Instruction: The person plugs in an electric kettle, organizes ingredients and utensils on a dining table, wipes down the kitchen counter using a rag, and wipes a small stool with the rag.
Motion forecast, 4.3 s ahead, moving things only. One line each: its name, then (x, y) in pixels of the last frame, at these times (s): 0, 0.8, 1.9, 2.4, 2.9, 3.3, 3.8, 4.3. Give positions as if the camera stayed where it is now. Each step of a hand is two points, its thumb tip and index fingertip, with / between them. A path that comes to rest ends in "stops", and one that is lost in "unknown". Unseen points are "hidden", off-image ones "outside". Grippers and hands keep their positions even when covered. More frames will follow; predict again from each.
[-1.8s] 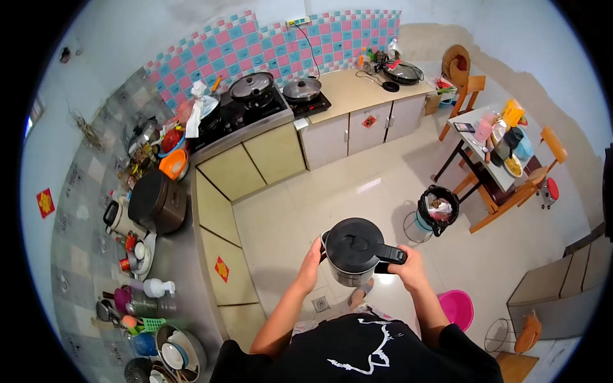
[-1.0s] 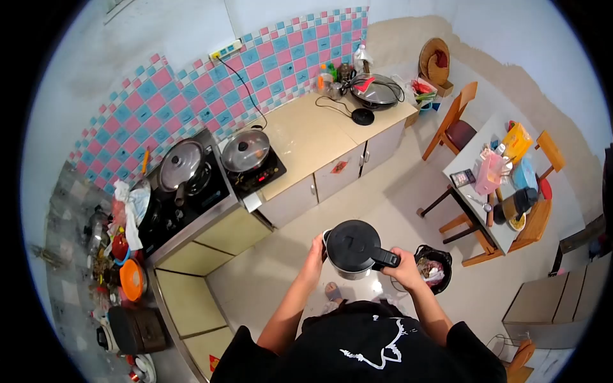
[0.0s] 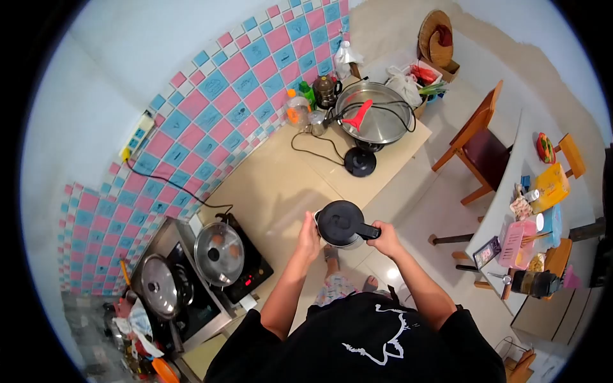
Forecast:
black electric kettle: (341, 225) (338, 192) (332, 189) (332, 192) (307, 166) (278, 149) (269, 151) (269, 155)
round black kettle base with cord: (359, 161) (359, 161) (290, 171) (290, 171) (294, 174) (286, 177) hidden hidden
black kettle power plug: (317, 130) (317, 130) hidden hidden hidden hidden hidden (283, 200)
left hand: (307, 212)/(326, 210) (331, 161)/(331, 160) (283, 190)/(275, 183) (286, 184)/(280, 178) (285, 179)/(279, 172) (278, 181)/(277, 183) (285, 190)/(284, 191) (283, 194)/(278, 196)
right hand: (369, 242)/(372, 234) (362, 212)/(364, 204) (355, 209)/(361, 208) (351, 217)/(355, 217) (326, 196)/(328, 194) (294, 172)/(297, 172) (280, 174)/(283, 174) (283, 176)/(286, 179)

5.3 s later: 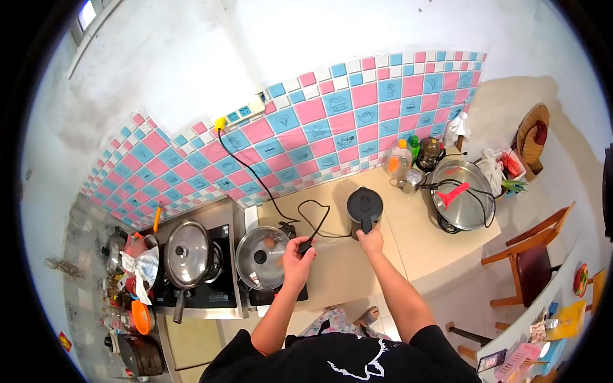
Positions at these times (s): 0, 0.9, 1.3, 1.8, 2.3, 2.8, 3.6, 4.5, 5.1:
black electric kettle: (365, 210) (328, 196) stops
black kettle power plug: (305, 247) (263, 200) (262, 159) (264, 165) (265, 132) (249, 122) (251, 122) (247, 112) hidden
left hand: (312, 249)/(306, 239) (257, 201)/(256, 191) (249, 164)/(249, 155) (248, 171)/(245, 160) (236, 187)/(238, 183) (232, 210)/(235, 207) (238, 199)/(241, 196) (230, 257)/(234, 256) (276, 305)/(273, 301)
right hand: (360, 232)/(383, 221) (308, 174)/(312, 165) (252, 172)/(253, 155) (254, 171)/(255, 164) (249, 136)/(252, 139) (236, 125)/(238, 129) (237, 122)/(244, 127) (292, 236)/(295, 245) (328, 314)/(327, 317)

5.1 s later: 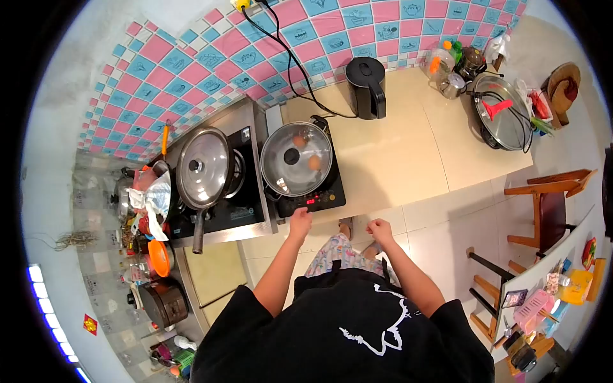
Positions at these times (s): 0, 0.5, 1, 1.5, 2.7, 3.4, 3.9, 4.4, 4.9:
left hand: (311, 213)/(307, 209) (311, 217)/(305, 209) (304, 227)/(299, 213) (301, 224)/(296, 206) (359, 261)/(359, 259) (433, 333)/(438, 331) (471, 294)/(473, 291) (510, 281)/(513, 278) (540, 302)/(540, 295)
right hand: (368, 223)/(368, 226) (367, 230)/(366, 232) (327, 236)/(328, 238) (331, 238)/(330, 240) (388, 305)/(385, 303) (420, 353)/(418, 353) (456, 341)/(454, 340) (491, 339)/(491, 338) (493, 345)/(497, 350)

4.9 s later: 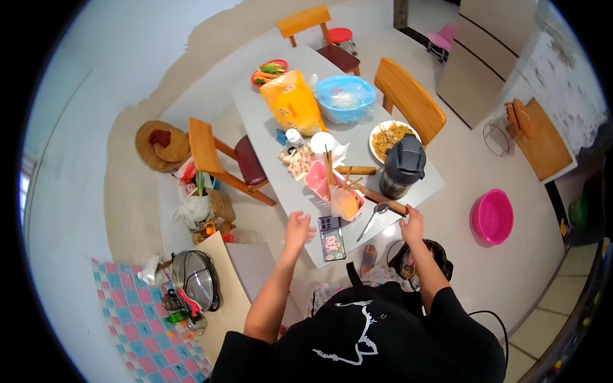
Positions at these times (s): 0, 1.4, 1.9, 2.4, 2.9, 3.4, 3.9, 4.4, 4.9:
long smooth wooden rolling pin: (381, 199) (268, 174) (272, 171) (260, 172) stops
short mottled wooden rolling pin: (356, 170) (356, 170) (356, 170) (358, 170) (348, 146) (295, 170) (276, 177) stops
dark chopstick: hidden hidden hidden hidden (307, 189) (307, 189) (307, 189) (307, 189) (368, 191)
pink plastic utensil holder: (334, 191) (308, 186) (297, 189) (311, 184) (310, 185) (314, 185) (314, 184) (309, 184) (308, 186)
left hand: (309, 217)/(305, 214) (298, 198)/(302, 201) (289, 193)/(268, 177) (286, 187)/(274, 180) (283, 190)/(274, 185) (281, 189)/(274, 183) (285, 192)/(274, 182) (289, 193)/(276, 185) (288, 226)/(281, 215)
right hand: (402, 220)/(409, 206) (262, 166)/(258, 145) (268, 164)/(264, 150) (349, 176)/(346, 165) (351, 156)/(356, 145) (285, 186)/(289, 175) (286, 193)/(285, 180) (366, 218)/(365, 213) (410, 217)/(416, 214)

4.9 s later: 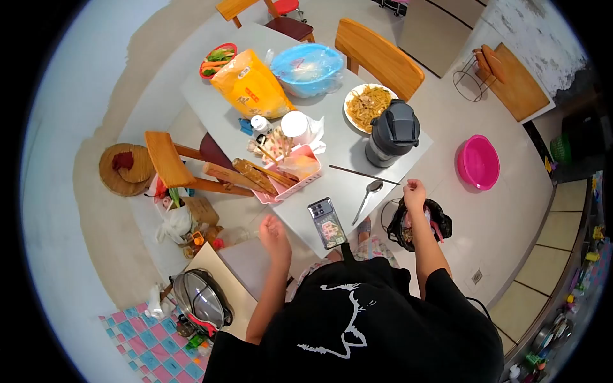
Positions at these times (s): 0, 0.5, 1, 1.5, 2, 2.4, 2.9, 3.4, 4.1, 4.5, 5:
dark chopstick: (365, 175) (378, 178) (234, 310) (137, 319) (145, 257) hidden hidden hidden hidden hidden hidden
pink plastic utensil holder: (289, 176) (289, 176) (289, 176) (289, 176) (289, 176) (292, 174) (323, 158) (325, 159) (314, 132) stops
left hand: (279, 225)/(268, 216) (306, 222)/(300, 210) (309, 230)/(308, 215) (261, 245)/(258, 239) (260, 236)/(253, 223) (267, 203)/(254, 189) (299, 199)/(286, 180) (299, 135)/(292, 111) (269, 135)/(268, 117) (228, 145)/(227, 138) (227, 109)/(219, 97)
right hand: (403, 184)/(408, 179) (416, 182)/(415, 182) (374, 194)/(377, 186) (315, 211)/(311, 204) (278, 172)/(274, 167) (301, 196)/(304, 182) (324, 180)/(339, 160) (322, 181)/(340, 164) (313, 153)/(326, 148) (293, 172)/(290, 175) (241, 137)/(244, 127)

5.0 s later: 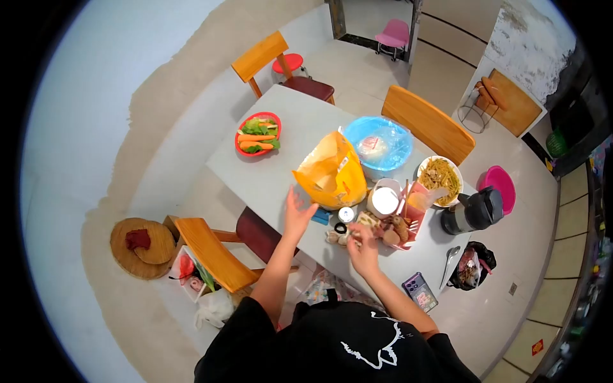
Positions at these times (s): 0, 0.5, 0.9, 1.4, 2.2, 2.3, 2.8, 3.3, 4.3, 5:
pink plastic utensil holder: (409, 217) (409, 217) (409, 217) (409, 217) (409, 217) (409, 217) (409, 217) (409, 217) (407, 217) (391, 230)
large orange bag: (331, 172) (338, 186) (325, 180) (299, 152) (326, 149) stops
patterned cream and pink pouch: (368, 223) (368, 223) (368, 223) (368, 223) (368, 223) (368, 223) (363, 227) (354, 202) stops
small white-capped bottle: (346, 215) (346, 215) (346, 215) (346, 215) (346, 215) (346, 215) (346, 215) (332, 197) (333, 192) (333, 192)
bunch of garlic: (337, 236) (337, 236) (337, 236) (337, 236) (337, 236) (337, 236) (337, 236) (328, 216) (335, 215) (335, 215)
left hand: (315, 204)/(296, 188) (319, 204)/(318, 195) (299, 183)/(301, 180) (281, 138)/(284, 138) (315, 127)/(314, 121) (308, 131)/(309, 124) (306, 192)/(305, 183) (313, 217)/(310, 199) (396, 249)/(396, 241) (369, 255)/(372, 247)
right hand: (350, 239)/(352, 228) (346, 179)/(359, 157) (344, 170)/(346, 169) (309, 168)/(310, 166) (319, 169)/(326, 161) (321, 171)/(330, 161) (349, 237)/(372, 225) (328, 225)/(352, 205) (433, 203)/(433, 203) (422, 208)/(424, 208)

